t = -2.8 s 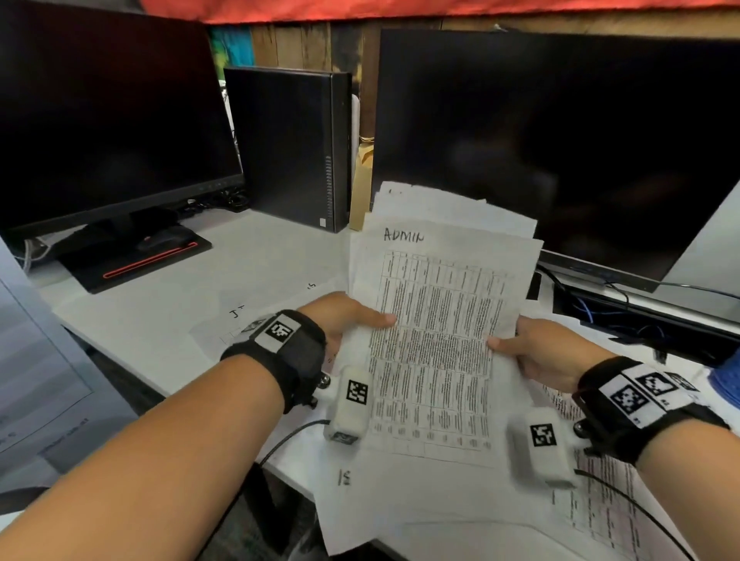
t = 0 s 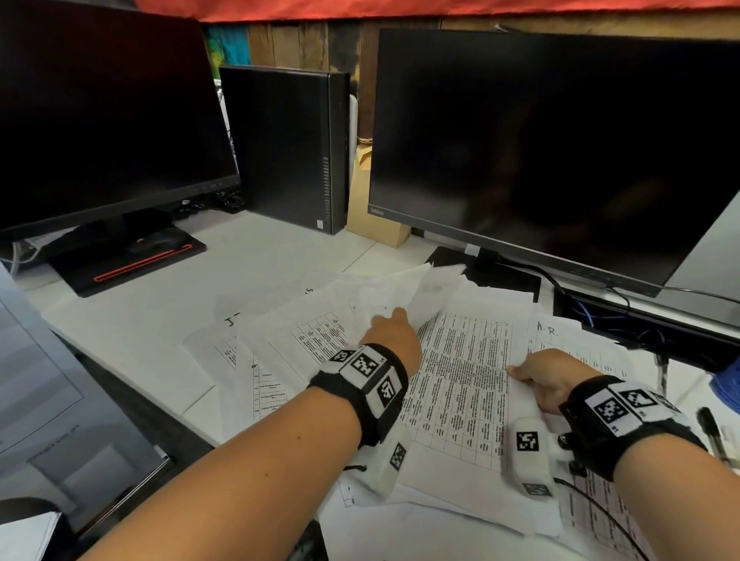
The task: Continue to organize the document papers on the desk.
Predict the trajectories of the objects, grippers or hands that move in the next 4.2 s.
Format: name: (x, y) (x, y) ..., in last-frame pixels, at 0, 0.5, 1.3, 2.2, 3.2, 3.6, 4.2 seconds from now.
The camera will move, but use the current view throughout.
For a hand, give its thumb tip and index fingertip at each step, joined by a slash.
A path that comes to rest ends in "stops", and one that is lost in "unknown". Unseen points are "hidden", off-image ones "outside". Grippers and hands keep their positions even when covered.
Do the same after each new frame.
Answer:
paper stack marked ADMIN: (457, 387) (438, 357) (505, 277) (504, 306) (494, 293) (490, 292) (498, 284)
left hand: (395, 345)/(395, 327) (378, 363)/(388, 343) (446, 299)/(439, 251) (412, 262)/(415, 238) (428, 288)/(395, 243) (423, 291)/(379, 243) (407, 275)/(400, 252)
right hand: (511, 378)/(512, 372) (508, 357)/(496, 347) (609, 253)/(608, 216) (713, 108)/(734, 49) (565, 299)/(595, 258) (607, 146)/(634, 60) (692, 77)/(686, 81)

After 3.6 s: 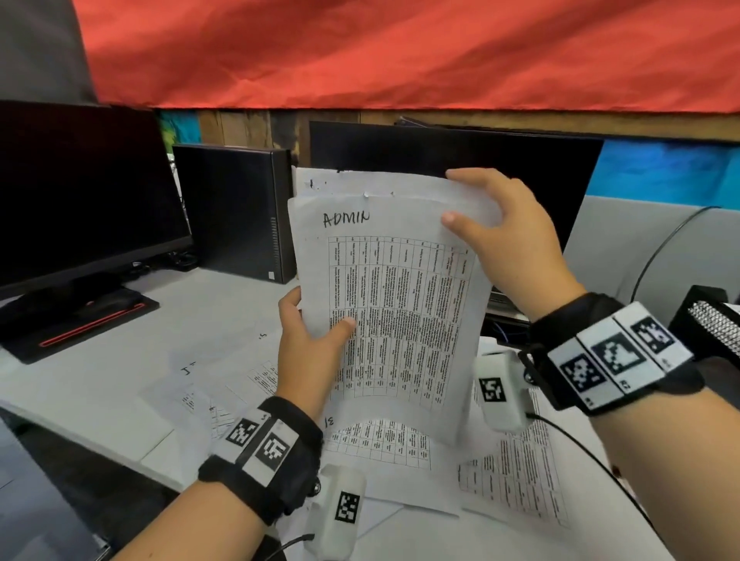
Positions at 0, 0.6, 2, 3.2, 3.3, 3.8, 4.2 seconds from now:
paper stack marked ADMIN: (395, 312) (401, 306) (395, 312) (408, 304) (410, 288) (401, 305) (402, 302)
left hand: (350, 318)/(314, 284) (338, 307)/(332, 290) (337, 310)/(340, 289) (332, 265)/(335, 253) (332, 263)/(337, 252) (349, 288)/(321, 266) (339, 299)/(339, 284)
right hand: (447, 210)/(453, 162) (485, 171)/(481, 173) (407, 187)/(384, 196) (471, 271)/(465, 250) (482, 264)/(474, 243) (469, 229)/(504, 160) (479, 230)/(505, 191)

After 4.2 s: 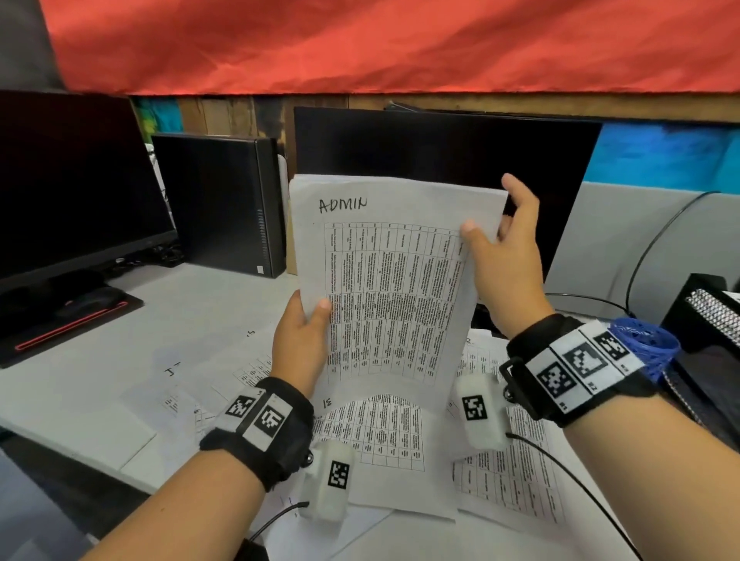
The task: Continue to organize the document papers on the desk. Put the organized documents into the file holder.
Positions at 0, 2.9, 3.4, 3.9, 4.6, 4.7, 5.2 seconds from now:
paper stack marked ADMIN: (391, 298) hidden outside outside hidden hidden hidden
paper stack marked I.T: (387, 437) (387, 437) (387, 437) (387, 437) (361, 398) (358, 395) (328, 400)

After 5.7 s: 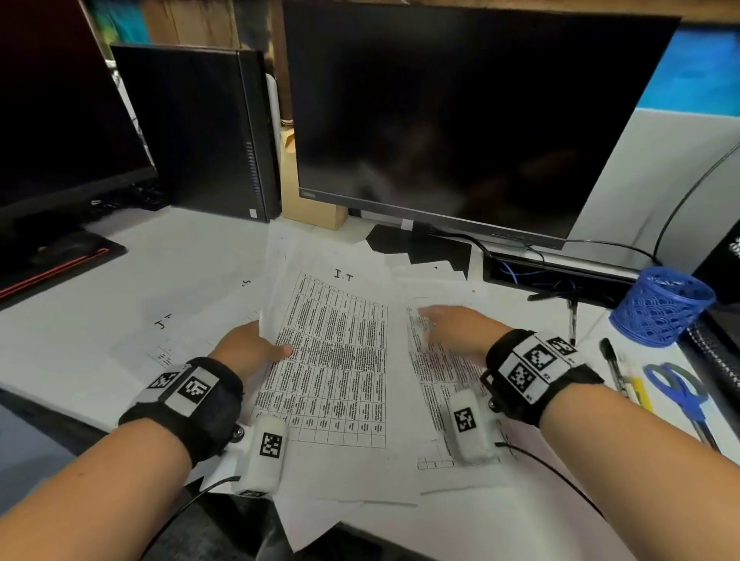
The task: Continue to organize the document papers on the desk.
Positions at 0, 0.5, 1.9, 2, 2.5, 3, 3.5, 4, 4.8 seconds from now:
paper stack marked I.T: (338, 361) (360, 347) (392, 318) (388, 319) (381, 273) (391, 299) (367, 291) (351, 289) (372, 242)
left hand: (295, 345)/(278, 335) (284, 343)/(277, 329) (343, 311)/(339, 302) (327, 309)/(329, 296) (300, 223)/(299, 212) (328, 270)/(332, 238) (293, 276)/(295, 260) (291, 294)/(288, 272) (301, 253)/(299, 216)
right hand: (431, 335)/(427, 314) (471, 308)/(488, 295) (481, 283)/(479, 273) (494, 279)/(488, 272) (519, 231)/(525, 246) (490, 236)/(485, 232) (532, 289)/(525, 286) (482, 325)/(475, 314) (454, 240)/(467, 212)

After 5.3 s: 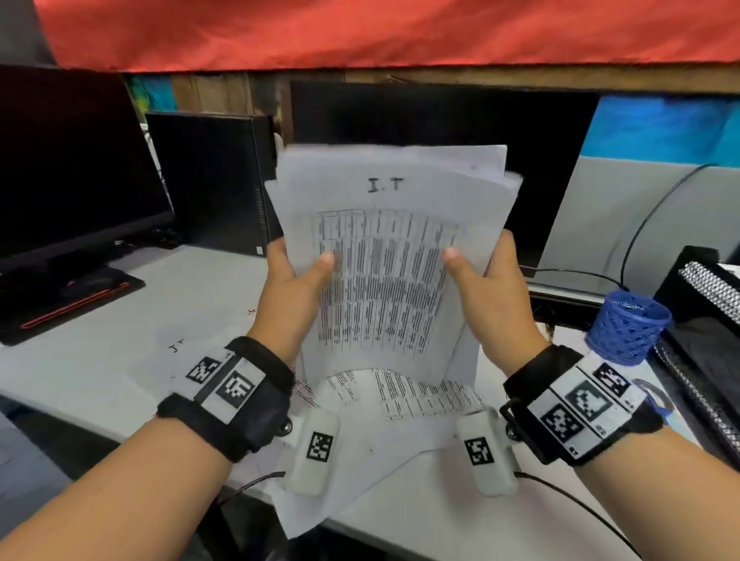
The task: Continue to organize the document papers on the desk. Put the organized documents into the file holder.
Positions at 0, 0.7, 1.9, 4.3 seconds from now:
left hand: (326, 248)/(303, 225) (330, 260)/(324, 241) (341, 295)/(334, 282) unknown
right hand: (450, 243)/(468, 226) (494, 135)/(485, 131) (459, 334)/(463, 290) unknown

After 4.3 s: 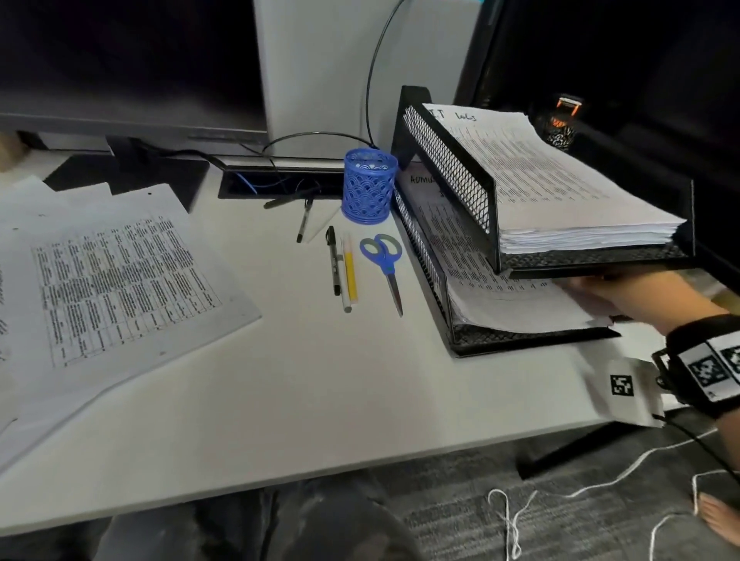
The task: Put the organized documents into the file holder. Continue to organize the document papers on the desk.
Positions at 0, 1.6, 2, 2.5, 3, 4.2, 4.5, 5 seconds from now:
bunch of printed sheets including one marked HR: (98, 289) (98, 289) (83, 321) (115, 328) (90, 311) (97, 340) (103, 332) (103, 321)

